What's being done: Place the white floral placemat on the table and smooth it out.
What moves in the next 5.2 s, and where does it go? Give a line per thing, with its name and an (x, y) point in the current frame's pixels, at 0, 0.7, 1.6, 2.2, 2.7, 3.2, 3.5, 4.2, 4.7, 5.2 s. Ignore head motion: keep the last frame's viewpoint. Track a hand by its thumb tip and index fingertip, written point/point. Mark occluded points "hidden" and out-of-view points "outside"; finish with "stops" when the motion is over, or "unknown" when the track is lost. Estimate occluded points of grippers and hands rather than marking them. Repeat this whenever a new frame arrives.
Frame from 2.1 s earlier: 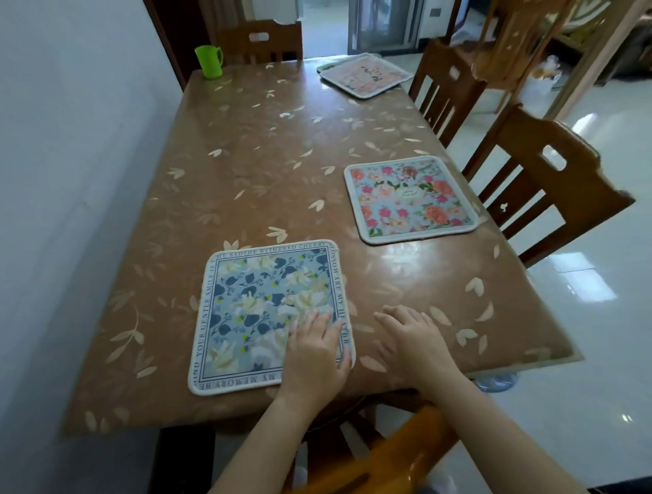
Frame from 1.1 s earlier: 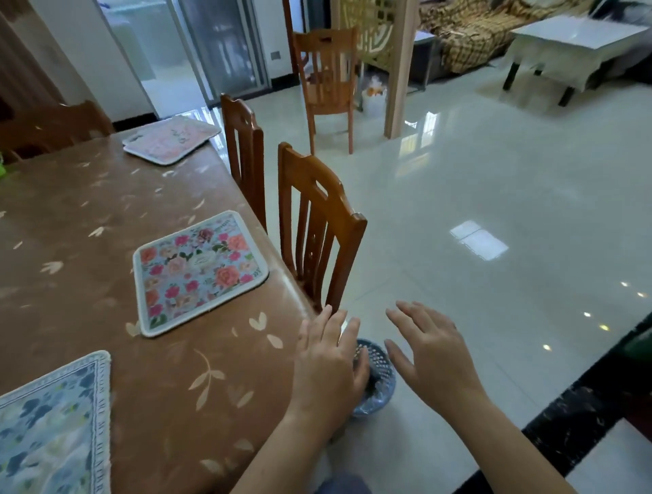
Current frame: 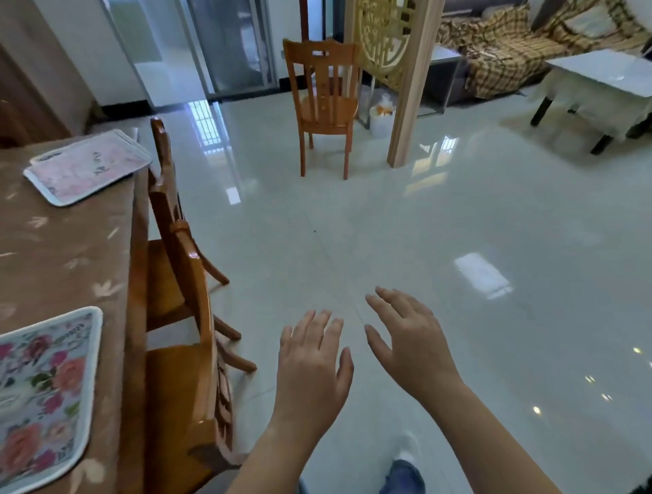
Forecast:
pink floral placemat: (88, 166) (88, 166) (88, 166) (88, 166) (88, 166) (88, 166) (90, 164) (85, 143) (84, 145) (48, 189)
left hand: (344, 354)/(336, 322) (349, 201)/(340, 183) (233, 122)/(223, 113) (142, 100)/(129, 99) (116, 150)/(105, 145) (143, 176)/(129, 171) (144, 176)/(130, 170) (119, 140)/(117, 141) (115, 147)/(112, 144) (94, 184)/(88, 182)
right hand: (369, 326)/(371, 297) (376, 181)/(372, 162) (246, 110)/(239, 100) (172, 79)/(164, 74) (126, 114)/(115, 111) (125, 142)/(115, 145) (128, 147)/(118, 150) (121, 135)/(123, 133) (120, 133)/(119, 135) (101, 174)/(99, 176)

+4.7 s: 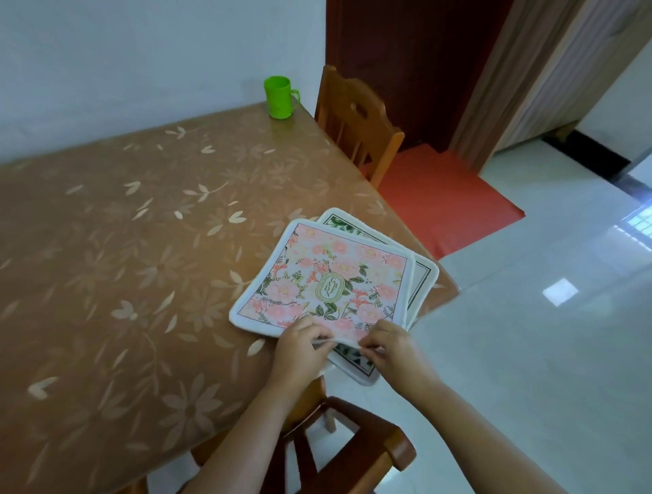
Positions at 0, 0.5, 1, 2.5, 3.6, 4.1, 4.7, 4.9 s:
pink floral placemat: (329, 286) (217, 303) (156, 326) (190, 335) (182, 336) stops
white floral placemat: (379, 242) (379, 242) (379, 242) (379, 242) (379, 242) (379, 242) (346, 286) (346, 286)
left hand: (333, 342)/(333, 339) (223, 368)/(218, 363) (178, 396)/(174, 392) (160, 449)/(152, 449) (180, 411)/(170, 399) (327, 363)/(324, 351) (382, 352)/(371, 336) (390, 352)/(375, 335)
right hand: (360, 345)/(359, 341) (249, 366)/(250, 359) (211, 387)/(209, 379) (256, 394)/(258, 389) (251, 355)/(253, 345) (376, 342)/(374, 332) (401, 350)/(395, 334) (403, 353)/(397, 337)

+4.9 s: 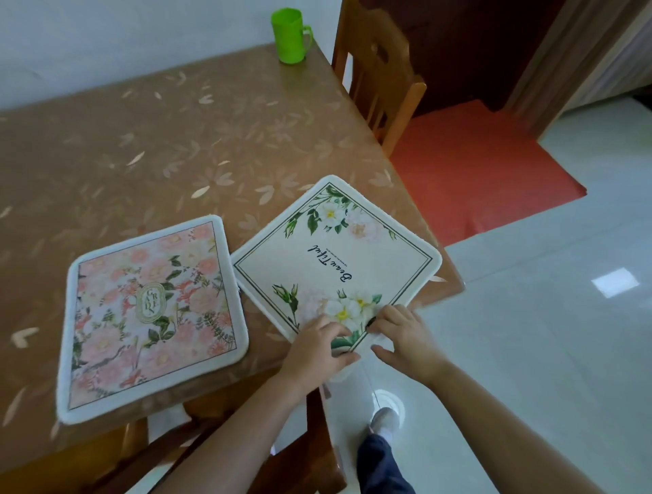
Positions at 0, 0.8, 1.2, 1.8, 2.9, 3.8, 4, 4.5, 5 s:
white floral placemat: (333, 267) (329, 270) (328, 268) (438, 217) (393, 159) (260, 41) (246, 14) (255, 101) (268, 136)
left hand: (360, 350)/(349, 329) (329, 337)/(332, 336) (313, 313)/(318, 307) (452, 229)/(463, 228) (348, 139)/(370, 118) outside outside (240, 126)/(236, 118) (312, 172)/(306, 164)
right hand: (377, 353)/(373, 334) (360, 330)/(362, 324) (394, 292)/(392, 291) (517, 211)/(520, 211) (393, 98)/(389, 97) outside outside (271, 100)/(269, 104) (313, 163)/(306, 167)

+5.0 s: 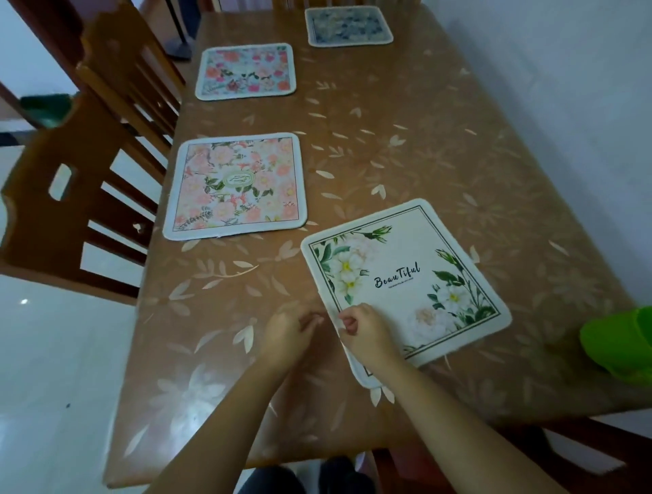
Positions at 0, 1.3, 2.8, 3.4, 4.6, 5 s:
white floral placemat: (399, 280) (409, 281) (436, 301) (437, 301) (442, 308) (442, 308)
left hand: (316, 320)/(325, 313) (392, 383)/(389, 374) (393, 394)/(389, 393) (393, 399)/(392, 399) (394, 409)/(402, 407) (396, 415)/(404, 410)
right hand: (342, 328)/(339, 318) (472, 356)/(474, 344) (517, 372)/(510, 368) (527, 373)/(521, 370) (535, 381)/(529, 378) (535, 381)/(532, 378)

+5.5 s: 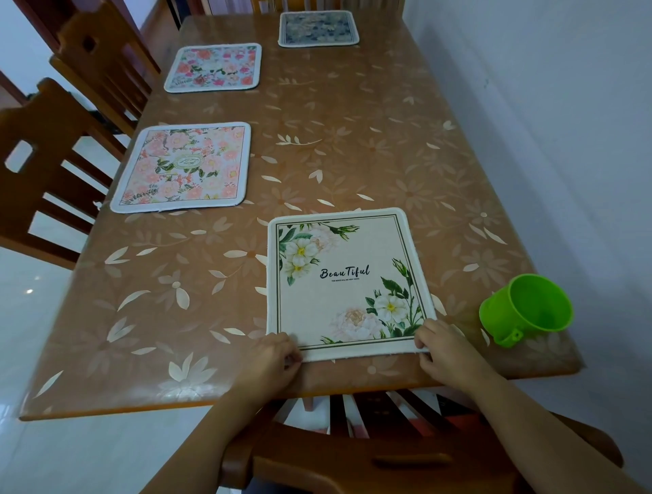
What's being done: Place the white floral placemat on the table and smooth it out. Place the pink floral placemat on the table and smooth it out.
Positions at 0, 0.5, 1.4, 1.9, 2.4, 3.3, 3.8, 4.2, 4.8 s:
white floral placemat: (345, 277) (347, 278) (346, 277) (347, 277) (347, 283) (347, 280) (347, 278) (330, 266) (330, 266)
left hand: (293, 371)/(296, 367) (293, 365)/(295, 364) (310, 359)/(312, 322) (337, 319)/(332, 278) (341, 258)/(337, 228) (341, 297)/(328, 264) (339, 340)/(333, 300) (228, 339)/(228, 312) outside
right hand: (423, 348)/(419, 345) (421, 349)/(419, 346) (407, 350)/(403, 323) (365, 329)/(361, 292) (350, 257)/(348, 223) (374, 289)/(383, 261) (343, 328)/(359, 298) (250, 327)/(256, 297) outside

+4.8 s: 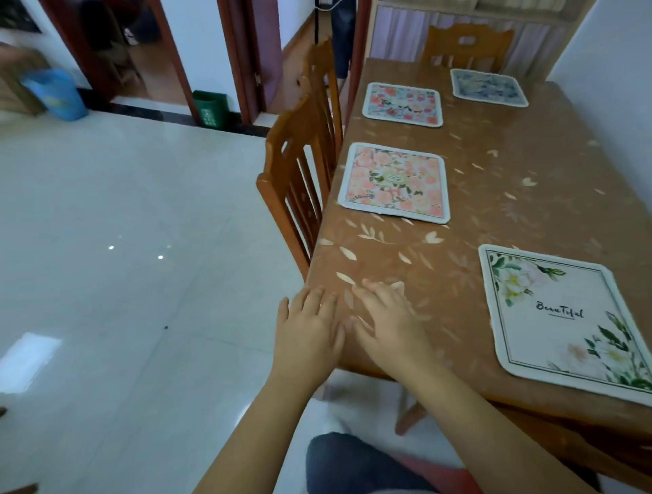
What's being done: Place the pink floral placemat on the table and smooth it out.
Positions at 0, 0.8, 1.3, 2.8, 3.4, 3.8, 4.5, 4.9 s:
left hand: (337, 323)/(332, 296) (244, 195)/(245, 176) (266, 133)/(274, 123) (355, 151)/(367, 153) (348, 164)/(362, 165) (349, 161)/(353, 159) stops
right hand: (352, 311)/(352, 283) (273, 180)/(285, 164) (284, 146)/(301, 135) (344, 168)/(360, 171) (341, 182)/(357, 186) (331, 186)/(347, 180) (343, 193)/(350, 197) (342, 193)/(348, 198)

